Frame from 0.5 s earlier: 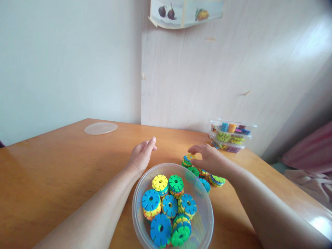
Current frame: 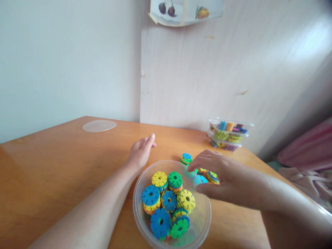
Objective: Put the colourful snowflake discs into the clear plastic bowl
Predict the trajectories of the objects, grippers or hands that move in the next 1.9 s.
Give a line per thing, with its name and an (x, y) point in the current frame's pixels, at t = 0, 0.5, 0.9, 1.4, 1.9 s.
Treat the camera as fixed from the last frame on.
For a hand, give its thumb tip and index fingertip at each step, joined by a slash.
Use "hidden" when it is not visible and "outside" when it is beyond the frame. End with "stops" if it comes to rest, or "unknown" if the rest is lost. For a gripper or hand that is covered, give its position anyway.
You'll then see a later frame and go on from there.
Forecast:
blue snowflake disc: (186, 156) (186, 156) (187, 157) (194, 183) (189, 200)
right hand: (199, 186)/(188, 174) (189, 158)/(186, 151) (188, 160)/(184, 155) (196, 194)/(185, 176) (189, 159)/(186, 152)

